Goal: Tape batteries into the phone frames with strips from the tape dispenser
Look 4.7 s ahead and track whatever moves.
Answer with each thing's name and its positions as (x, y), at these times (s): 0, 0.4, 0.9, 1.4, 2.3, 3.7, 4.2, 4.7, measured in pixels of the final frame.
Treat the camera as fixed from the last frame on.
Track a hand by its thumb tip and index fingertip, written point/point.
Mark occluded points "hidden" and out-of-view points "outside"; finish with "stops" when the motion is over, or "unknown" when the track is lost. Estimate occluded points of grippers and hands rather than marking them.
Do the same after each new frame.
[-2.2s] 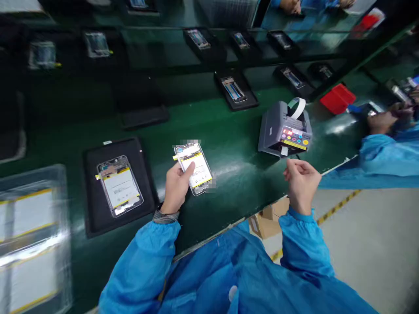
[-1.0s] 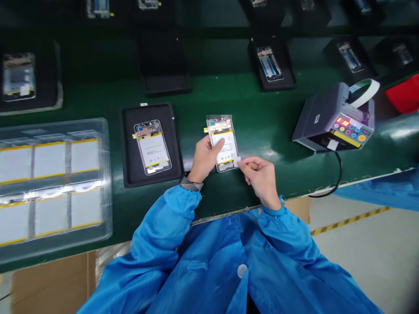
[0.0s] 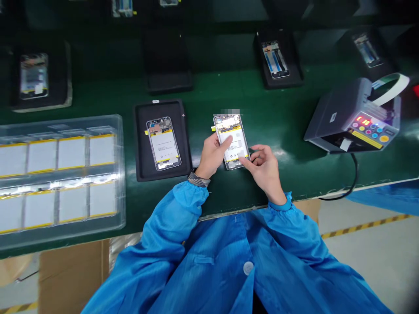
open phone frame: (231, 140) (231, 142) (215, 129) (241, 125) (139, 49) (99, 52) stops
open phone frame: (275, 59) (275, 59) (275, 59) (275, 59) (275, 59) (254, 61) (246, 81) (232, 125)
white battery with yellow edges: hidden hidden hidden hidden hidden outside (102, 131) (228, 127)
left hand: (237, 136)/(233, 132) (234, 136)/(231, 130) (216, 125)/(212, 121) (228, 125)/(222, 121) (139, 58)/(135, 60) (48, 204)/(51, 208) (84, 138)/(95, 136) (226, 127)/(220, 125)
right hand: (239, 158)/(251, 150) (231, 152)/(231, 161) (220, 154)/(218, 148) (229, 145)/(222, 148) (266, 74)/(269, 74) (261, 58)/(265, 60) (254, 86)/(256, 86) (242, 129)/(241, 129)

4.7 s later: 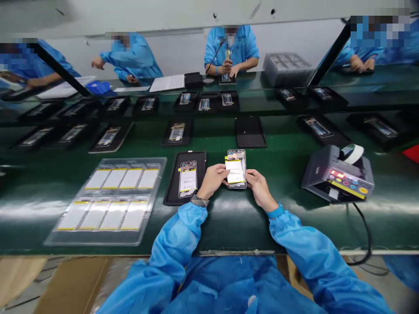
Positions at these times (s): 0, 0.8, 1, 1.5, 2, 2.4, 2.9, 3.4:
open phone frame: (236, 169) (235, 173) (237, 176) (237, 177) (236, 178) (238, 181) stops
white battery with yellow edges: (234, 171) (235, 175) (237, 179) (237, 182) (236, 183) (237, 186) stops
left hand: (233, 171)/(229, 169) (233, 172)/(227, 174) (239, 176)/(232, 177) (238, 172)/(238, 178) (238, 172)/(236, 183) (241, 175)/(236, 185) stops
right hand: (243, 173)/(244, 173) (241, 176)/(243, 175) (241, 177)/(244, 174) (241, 174)/(243, 177) (241, 176)/(242, 180) (241, 175)/(242, 180) (241, 174)/(241, 179) (242, 176)/(244, 182)

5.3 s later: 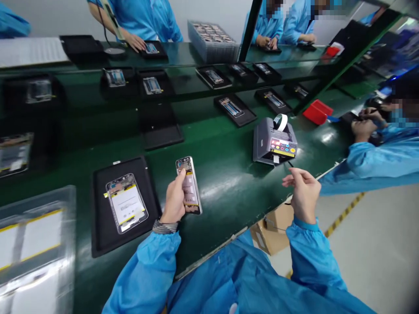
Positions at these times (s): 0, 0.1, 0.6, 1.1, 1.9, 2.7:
open phone frame: (189, 185) (189, 184) (195, 177) (192, 176) (192, 177) (187, 173)
white battery with yellow edges: (189, 188) (190, 187) (196, 178) (194, 178) (194, 179) (188, 175)
small white tape strip: (276, 159) (276, 159) (277, 159) (212, 185) (207, 188) hidden
left hand: (185, 168)/(189, 179) (187, 168)/(189, 178) (201, 178)/(201, 171) (199, 176)/(198, 169) (200, 176)/(198, 169) (193, 176)/(190, 168)
right hand: (290, 168)/(288, 170) (286, 165)/(285, 168) (277, 159)/(280, 164) (210, 186)/(215, 189) (208, 187)/(215, 189) (193, 188)/(193, 179)

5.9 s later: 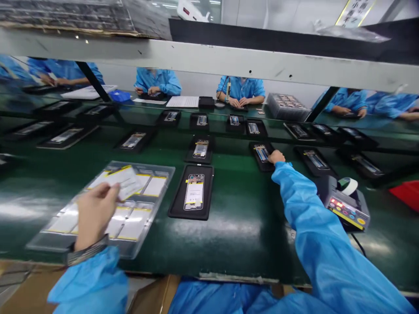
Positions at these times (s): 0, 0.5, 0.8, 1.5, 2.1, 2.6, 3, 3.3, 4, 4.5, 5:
open phone frame: (263, 154) (263, 154) (254, 172) (245, 183) (246, 189) (250, 194) (250, 197) (249, 198) (251, 195) (250, 196) (248, 195)
white battery with yellow edges: (124, 182) (235, 181) (241, 184) (239, 192) (242, 198) (247, 204) (246, 207) (246, 208) (248, 200) stops
small white tape strip: (336, 221) (336, 221) (336, 221) (336, 221) (336, 221) (336, 221) (336, 221) (336, 221) (336, 221) (335, 221) (308, 224)
left hand: (123, 185)/(120, 193) (234, 179)/(231, 178) (240, 181)/(235, 177) (239, 187)/(231, 183) (242, 186)/(239, 193) (249, 192)/(245, 196) (249, 195)/(246, 196) (251, 195)/(246, 197) (252, 198)/(247, 193) stops
right hand: (266, 153)/(270, 155) (270, 152)/(270, 154) (263, 177)/(263, 179) (251, 196)/(248, 198) (247, 196)/(248, 199) (251, 194)/(253, 201) (251, 196)/(256, 205) (250, 195)/(256, 205) (346, 226)/(349, 234) (334, 220)/(338, 226) (307, 223)/(309, 226)

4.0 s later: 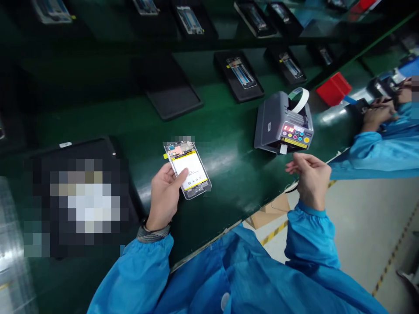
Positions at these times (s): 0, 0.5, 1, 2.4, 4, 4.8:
open phone frame: (188, 168) (185, 171) (180, 171) (181, 169) (121, 79) (68, 94)
white battery with yellow edges: (189, 170) (187, 173) (182, 173) (183, 172) (124, 84) (71, 99)
small white tape strip: (283, 149) (284, 150) (261, 167) (201, 181) hidden hidden
left hand: (192, 169)/(185, 160) (192, 169)/(184, 161) (189, 168)/(183, 160) (188, 168)/(182, 159) (131, 84)/(123, 83) outside
right hand: (293, 153)/(294, 158) (283, 150)/(285, 153) (261, 167)/(262, 169) (197, 183)/(207, 173) (213, 84)/(214, 86) unknown

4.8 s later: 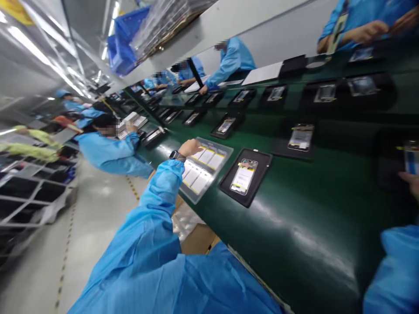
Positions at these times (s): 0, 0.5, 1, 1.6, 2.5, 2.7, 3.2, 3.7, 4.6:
open phone frame: hidden hidden (418, 135) (300, 190) (301, 187) (300, 186) (298, 188) (301, 198) (298, 201)
white battery with yellow edges: hidden hidden (199, 151) (299, 190) (298, 191) (297, 192) (298, 193) (301, 204) (296, 208)
left hand: (206, 151)/(202, 151) (209, 159)/(208, 157) (204, 146)/(204, 147) (298, 182)/(298, 183) (293, 187)/(286, 184) (292, 186)/(287, 183) (295, 188)/(290, 184) (305, 194)/(302, 197) (304, 196)/(299, 201)

